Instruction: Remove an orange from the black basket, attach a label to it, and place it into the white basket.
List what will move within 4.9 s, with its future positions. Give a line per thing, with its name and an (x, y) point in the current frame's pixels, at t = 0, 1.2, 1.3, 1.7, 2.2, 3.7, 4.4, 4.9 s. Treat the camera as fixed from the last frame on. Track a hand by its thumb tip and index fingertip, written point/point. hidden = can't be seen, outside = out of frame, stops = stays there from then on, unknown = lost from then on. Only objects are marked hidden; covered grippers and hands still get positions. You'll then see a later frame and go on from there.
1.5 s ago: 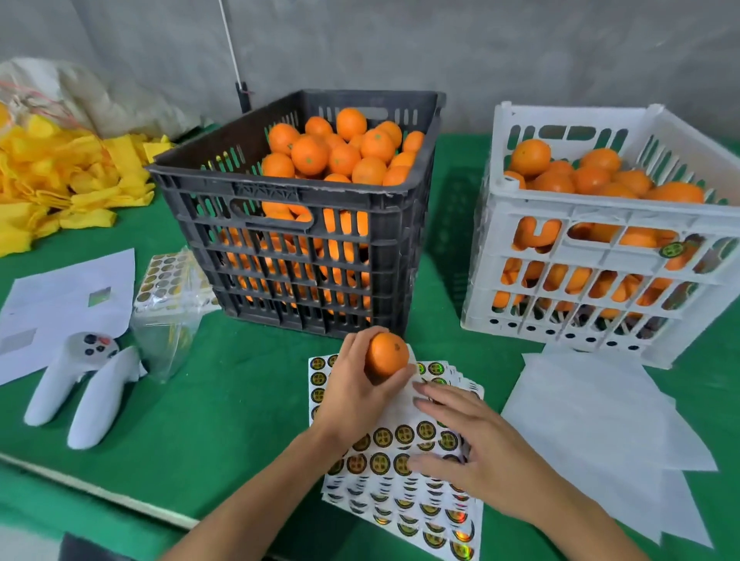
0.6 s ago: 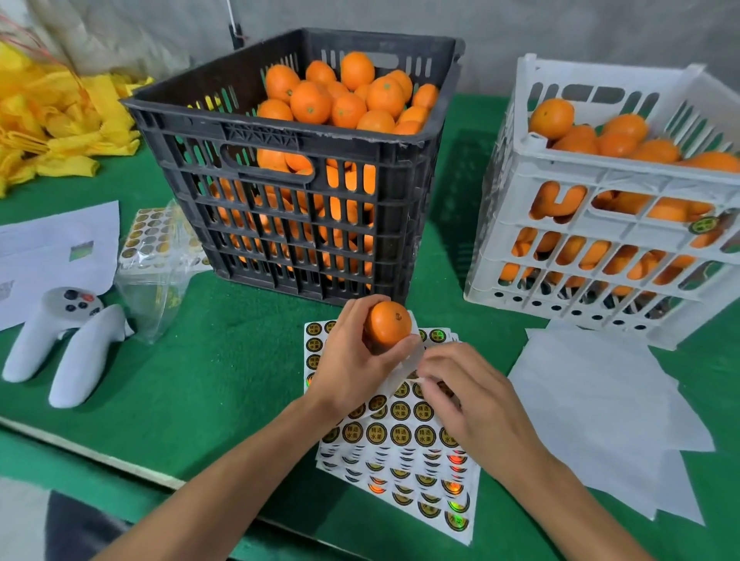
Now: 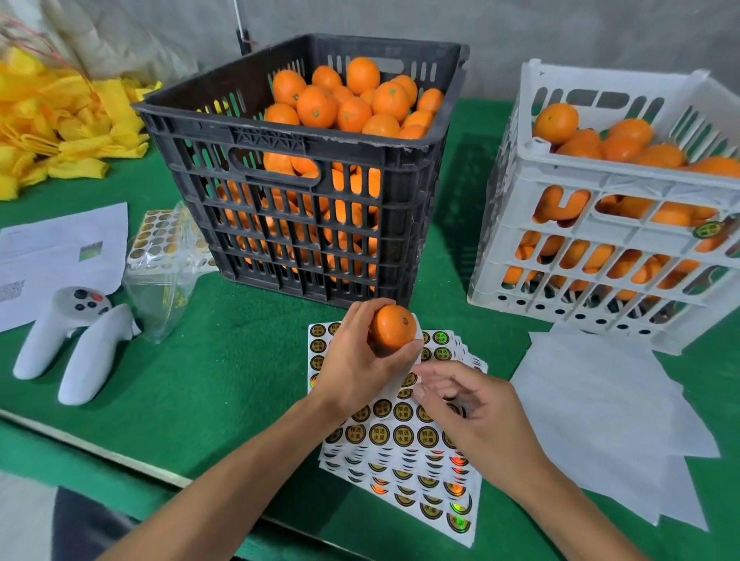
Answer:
orange: (393, 327) (395, 330) (396, 330) (395, 330) (395, 330) (395, 330) (394, 331) (412, 346)
round black and gold sticker: hidden hidden hidden hidden hidden hidden (431, 373) (441, 353)
left hand: (423, 343)/(397, 303) (423, 348)/(399, 304) (423, 348)/(399, 304) (424, 349)/(399, 306) (424, 349)/(399, 305) (422, 350)/(400, 307) (424, 353)/(401, 308) (441, 377)/(421, 318)
right hand: (416, 393)/(411, 371) (425, 385)/(417, 385) (428, 383)/(421, 392) (431, 389)/(415, 381) (434, 395)/(417, 379) (431, 418)/(416, 385) (425, 381)/(428, 387) (448, 343)/(448, 339)

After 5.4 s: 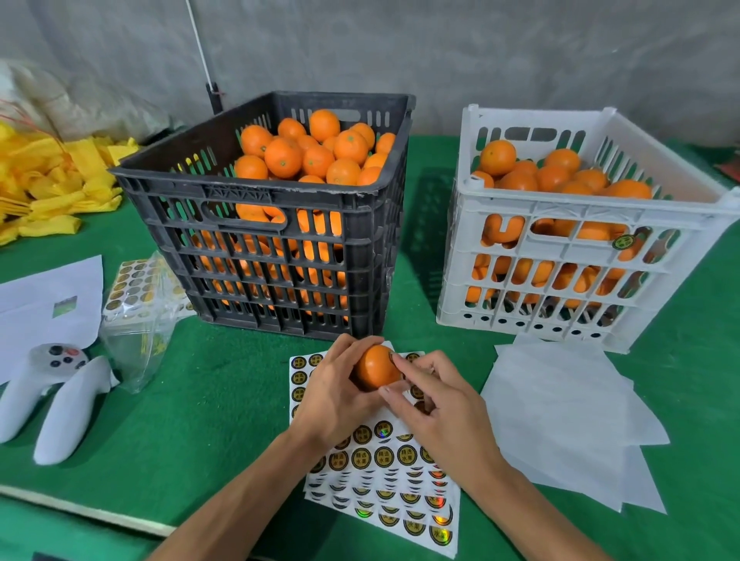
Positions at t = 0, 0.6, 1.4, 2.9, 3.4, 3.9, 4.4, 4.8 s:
orange: (377, 367) (438, 229) (516, 183) stops
orange: hidden hidden hidden (353, 331) (323, 375) stops
sheet of round stickers: (370, 419) (370, 419) (370, 419) (370, 419) (370, 419) (356, 410) (359, 404) (360, 403)
left hand: (408, 383)/(385, 340) (472, 228)/(468, 186) (329, 133)/(333, 108) (381, 350)/(357, 297) (342, 378)/(321, 354) (346, 386)/(321, 354) stops
right hand: (384, 393)/(391, 351) (460, 245)/(479, 200) (334, 120)/(333, 121) (381, 342)/(377, 314) (365, 440)/(362, 410) (391, 408)/(389, 401) (390, 406)/(385, 406) (371, 394)/(374, 391)

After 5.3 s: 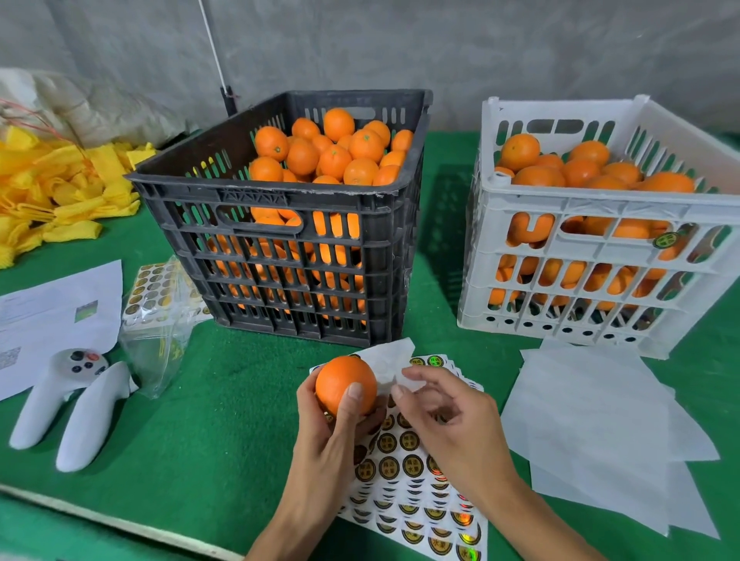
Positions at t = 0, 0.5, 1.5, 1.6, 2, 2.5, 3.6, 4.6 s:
orange: (346, 385) (353, 386) (375, 383) (382, 375) (382, 383) (382, 384) stops
sheet of round stickers: (387, 416) (393, 425) (400, 425) (400, 422) (402, 423) (402, 424) (401, 422) (396, 371)
round black and gold sticker: hidden hidden (427, 381) (427, 381) (433, 380) (437, 383) (439, 388) (395, 387)
left hand: (356, 392)/(338, 364) (368, 405)/(338, 358) (380, 375)/(369, 364) (381, 370)/(378, 364) (378, 379)/(376, 369) (382, 383)/(379, 374) (385, 383)/(377, 373) (358, 376)/(388, 370)
right hand: (399, 393)/(399, 372) (420, 380)/(403, 349) (424, 395)/(418, 357) (426, 393)/(417, 359) (432, 385)/(419, 370) (432, 387)/(426, 363) (438, 390)/(432, 380) (398, 385)/(394, 376)

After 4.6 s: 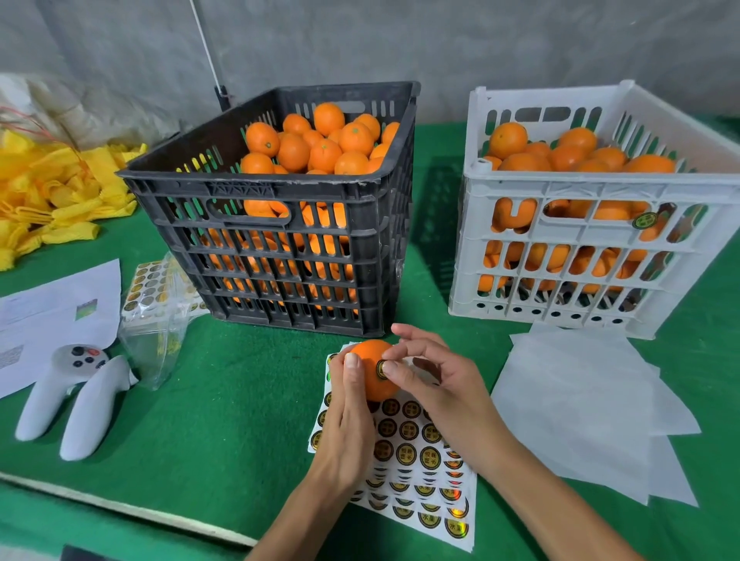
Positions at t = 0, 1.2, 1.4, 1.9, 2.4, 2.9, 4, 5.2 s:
orange: (373, 369) (571, 154) stops
orange: hidden hidden hidden hidden hidden (341, 86) (370, 340) (376, 342)
round black and gold sticker: (383, 369) (571, 146) stops
left hand: (347, 360)/(378, 355) (532, 100)/(506, 81) (417, 107)/(411, 104) (328, 216)/(311, 219) (307, 157)/(292, 139) (381, 111)/(351, 47) (381, 330)/(369, 325) (388, 336)/(374, 328)
right hand: (386, 367)/(382, 359) (502, 192)/(500, 162) (458, 129)/(456, 104) (362, 143)/(338, 148) (369, 142)/(342, 145) (380, 61)/(362, 43) (422, 402)/(414, 371) (424, 385)/(420, 380)

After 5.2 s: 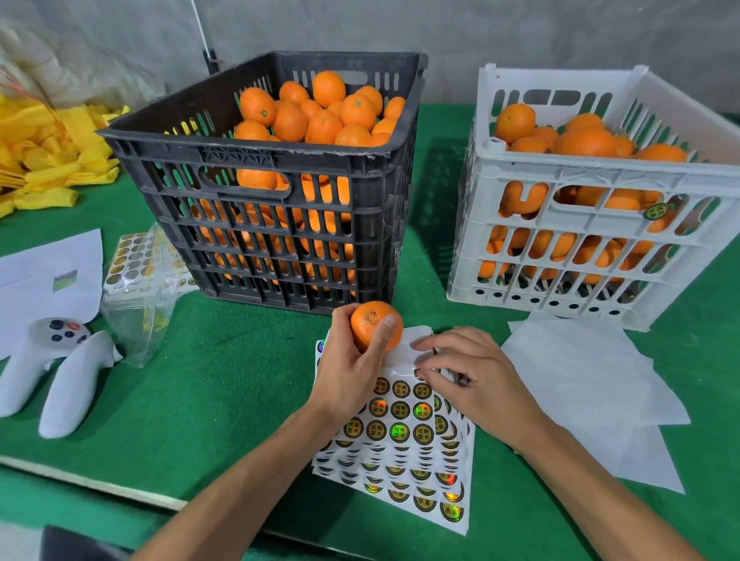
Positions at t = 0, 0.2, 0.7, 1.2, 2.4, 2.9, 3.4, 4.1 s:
sheet of round stickers: (387, 391) (373, 397) stops
round black and gold sticker: hidden (416, 330) (398, 325) (405, 326) hidden hidden hidden hidden
left hand: (390, 320)/(372, 311) (395, 323)/(374, 297) (411, 341)/(392, 303) (419, 344)/(399, 296) (258, 166)/(255, 167) unknown
right hand: (422, 370)/(419, 365) (427, 343)/(424, 342) (402, 322)/(399, 318) (408, 322)/(407, 302) (358, 121)/(332, 96) (372, 146)/(366, 127) (375, 142)/(369, 137) (389, 39)/(358, 57)

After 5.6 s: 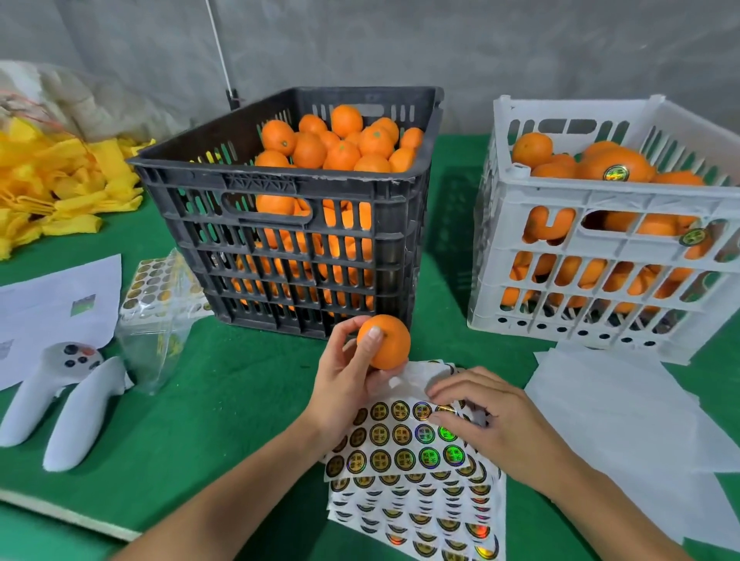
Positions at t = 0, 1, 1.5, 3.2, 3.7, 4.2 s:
orange: (384, 341) (407, 354) (401, 351) (534, 169) stops
left hand: (381, 329)/(377, 324) (397, 343)/(399, 317) (417, 352)/(406, 320) unknown
right hand: (432, 419)/(427, 401) (434, 353)/(415, 346) (433, 354)/(415, 343) unknown

